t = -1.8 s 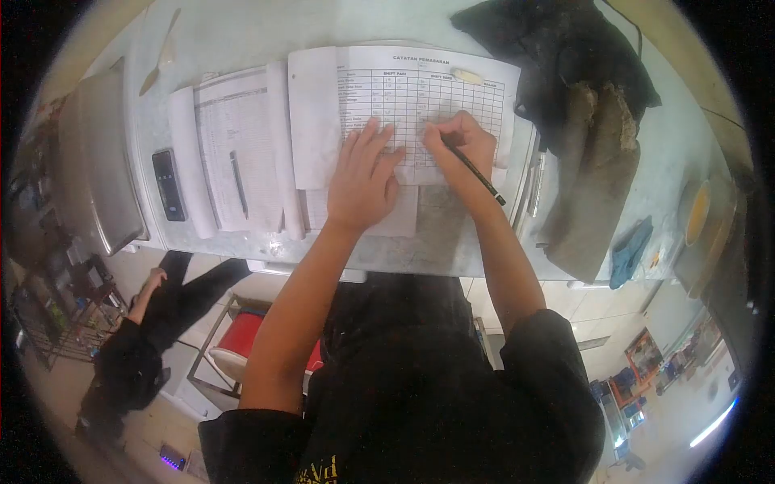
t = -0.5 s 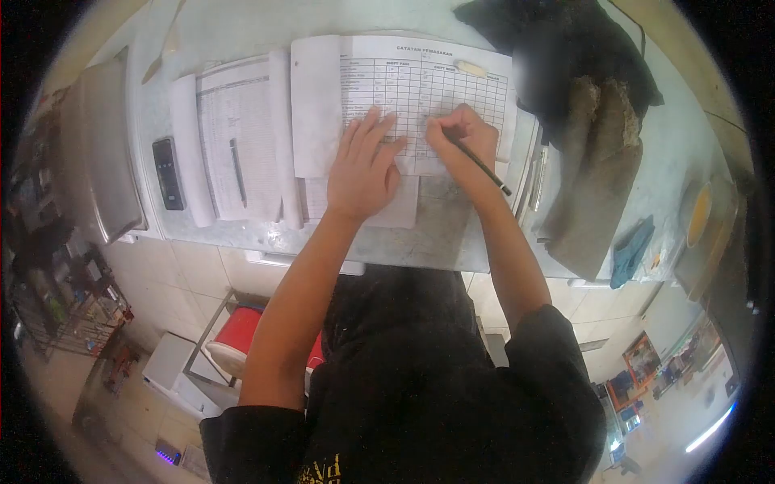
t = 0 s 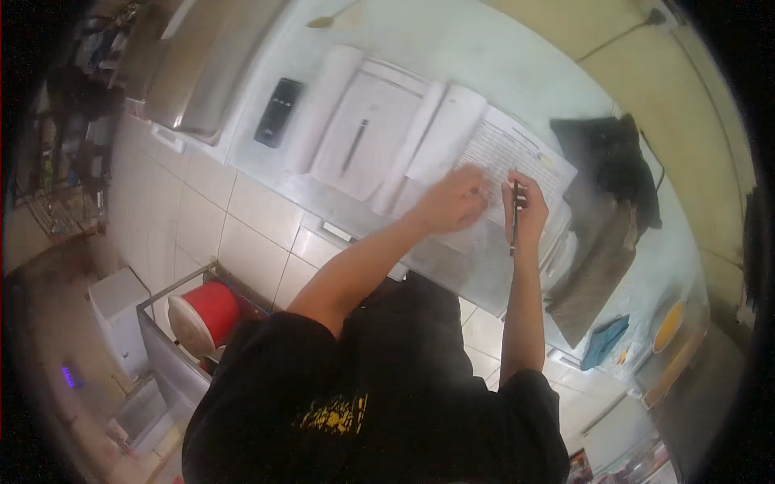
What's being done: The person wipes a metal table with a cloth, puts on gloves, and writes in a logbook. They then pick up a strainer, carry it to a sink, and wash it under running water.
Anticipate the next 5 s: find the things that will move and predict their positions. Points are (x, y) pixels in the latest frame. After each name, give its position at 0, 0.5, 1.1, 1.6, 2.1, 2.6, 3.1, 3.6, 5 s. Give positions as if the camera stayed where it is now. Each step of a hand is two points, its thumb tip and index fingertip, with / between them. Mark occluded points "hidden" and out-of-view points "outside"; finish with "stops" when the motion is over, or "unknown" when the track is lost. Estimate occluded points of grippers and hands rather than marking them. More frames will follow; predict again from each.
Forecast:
black pencil: (515, 215) (445, 169) (373, 142) (373, 142) (373, 142) (373, 142) (373, 142) (373, 142) hidden
white logbook with printed table: (494, 157) (494, 157) (498, 170) (518, 170) (513, 170) (485, 83) (449, 39) stops
left hand: (478, 208)/(483, 203) (295, 228)/(298, 223) (270, 238)/(275, 232) (273, 228)/(276, 228) (451, 179)/(452, 132) (437, 58)/(419, 21) (374, 36)/(376, 14) (278, 227)/(279, 233) (517, 409)/(519, 398)
right hand: (506, 185)/(511, 177) (434, 143)/(424, 127) (427, 156)/(471, 129) (488, 171)/(509, 153) (562, 178)/(564, 173) (537, 128)/(547, 118) (449, 71)/(459, 65) (385, 344)/(391, 344) (496, 427)/(492, 422)

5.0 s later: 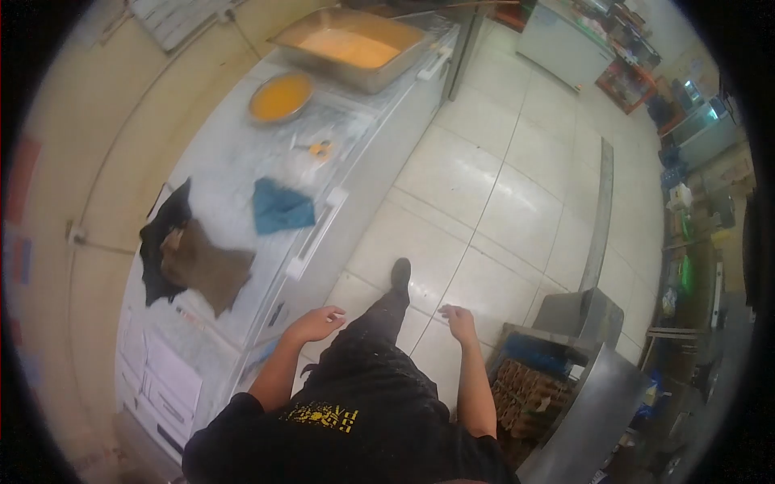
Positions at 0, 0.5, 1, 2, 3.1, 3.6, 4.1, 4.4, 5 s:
left hand: (343, 321)/(342, 313) (486, 121)/(480, 122) (526, 35)/(526, 44) (624, 124)/(619, 126) (692, 280)/(689, 282) (678, 277)/(674, 275) (691, 356)/(688, 357) (683, 361)/(679, 360) (676, 370)/(673, 370)
right hand: (445, 309)/(446, 311) (498, 318)/(499, 322) (561, 187)/(559, 197) (582, 198)/(576, 201) (641, 268)/(636, 270) (672, 360)/(669, 361) (665, 399)/(663, 403) (676, 441)/(677, 441) (677, 452)/(678, 452)

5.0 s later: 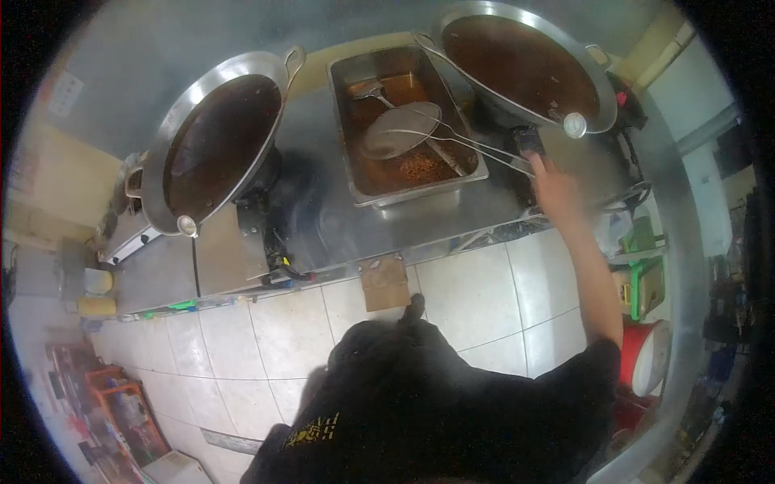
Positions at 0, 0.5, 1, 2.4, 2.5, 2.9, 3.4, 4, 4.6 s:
small fine-mesh metal strainer: (402, 129) (401, 105) (393, 108) outside outside outside outside hidden outside
left hand: (323, 365)/(325, 360) (312, 344)/(317, 341) (285, 338)/(291, 337) (325, 452)/(326, 446) (338, 467)/(338, 461) outside outside outside outside
right hand: (537, 175)/(532, 160) (486, 225)/(489, 224) (433, 246)/(439, 244) outside outside outside outside outside outside

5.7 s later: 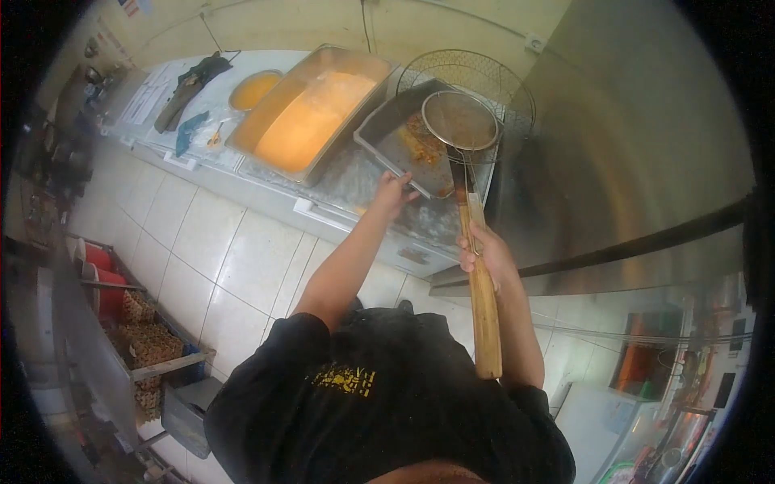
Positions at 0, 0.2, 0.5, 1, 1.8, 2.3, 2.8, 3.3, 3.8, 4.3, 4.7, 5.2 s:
small fine-mesh metal strainer: (460, 121) (456, 131) (448, 141) (424, 149) (124, 223) (103, 221) (82, 203) (76, 180) (69, 166) (65, 150) (67, 135) (69, 126)
large wire skimmer with wooden handle: (464, 106) (459, 116) (450, 124) (432, 132) (168, 184) (128, 217) (104, 203) (96, 181) (85, 170) (79, 154) (77, 140) (82, 129)
left hand: (410, 173)/(405, 170) (408, 179)/(403, 176) (389, 210)/(389, 207) (328, 358)/(329, 358) (219, 341)/(225, 343) (167, 330)/(174, 334) (143, 302)/(150, 305) (77, 212)/(80, 213) (92, 234)/(96, 236) (74, 183)/(76, 185) (81, 181)/(83, 182) (77, 173)/(79, 175)
right hand: (473, 222)/(464, 225) (479, 231)/(470, 233) (476, 239)/(469, 243) (469, 243)/(462, 249) (181, 306)/(187, 304) (125, 233)/(128, 237) (93, 199)/(96, 203) (83, 179)/(85, 182) (74, 163)/(76, 165) (69, 149)/(70, 150) (71, 135)/(72, 136) (72, 126)/(73, 127)

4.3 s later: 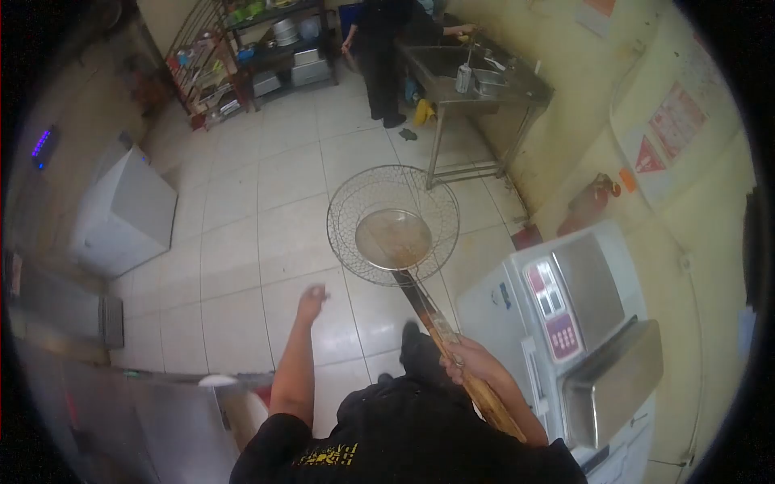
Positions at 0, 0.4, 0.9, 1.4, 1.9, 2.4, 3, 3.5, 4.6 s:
small fine-mesh metal strainer: (394, 238) (394, 92) (385, 43) (393, 20) (399, 13) (413, 33) (414, 28) (433, 35) (435, 48)
large wire skimmer with wooden handle: (394, 225) (387, 124) (392, 78) (402, 51) (413, 43) (431, 63) stops
left hand: (321, 292)/(320, 291) (334, 262)/(335, 267) (324, 182)/(324, 189) (335, 88)/(335, 94) (321, 79)/(321, 88) (349, 25)/(351, 30) (402, 27)/(402, 32) (413, 30)/(411, 34) (412, 41)/(407, 45)
right hand: (447, 342)/(441, 342) (430, 146)/(426, 155) (405, 64)/(404, 70) (402, 34)/(401, 38) (402, 21)/(399, 24) (399, 34)/(395, 34) (397, 22)/(392, 28) (477, 29)/(480, 31) (446, 37)/(446, 41)

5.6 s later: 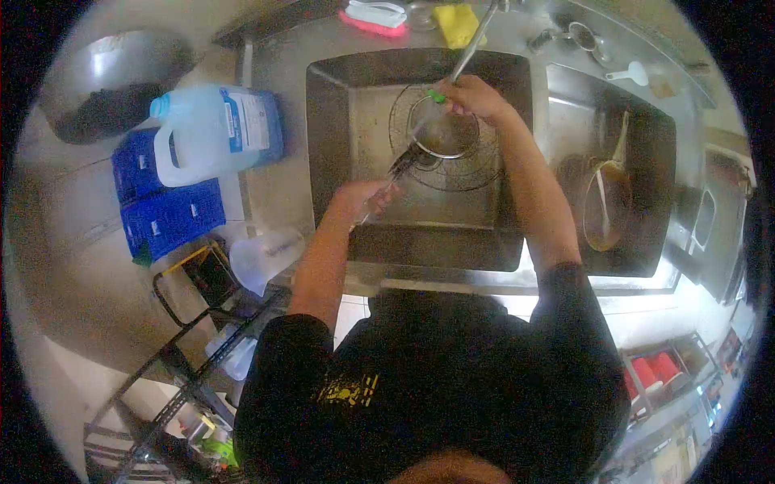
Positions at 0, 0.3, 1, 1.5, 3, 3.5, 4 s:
small fine-mesh metal strainer: (443, 127) (439, 143) (463, 147) (465, 147) (449, 106) (437, 118) (448, 127)
swivel faucet with green tip: (469, 51) (472, 50) (472, 45) (483, 45) (486, 49) (488, 48) (469, 50)
left hand: (389, 178)/(394, 191) (382, 196)/(384, 209) (384, 199)/(384, 216) (381, 202)/(382, 218) (403, 195)/(408, 209) (397, 217)/(392, 212) (374, 215)/(368, 204)
right hand: (439, 88)/(438, 92) (442, 86)/(444, 87) (442, 83)/(455, 84) (461, 84)/(472, 85) (462, 98)/(473, 97) (471, 94)/(473, 87) (445, 92)/(450, 90)

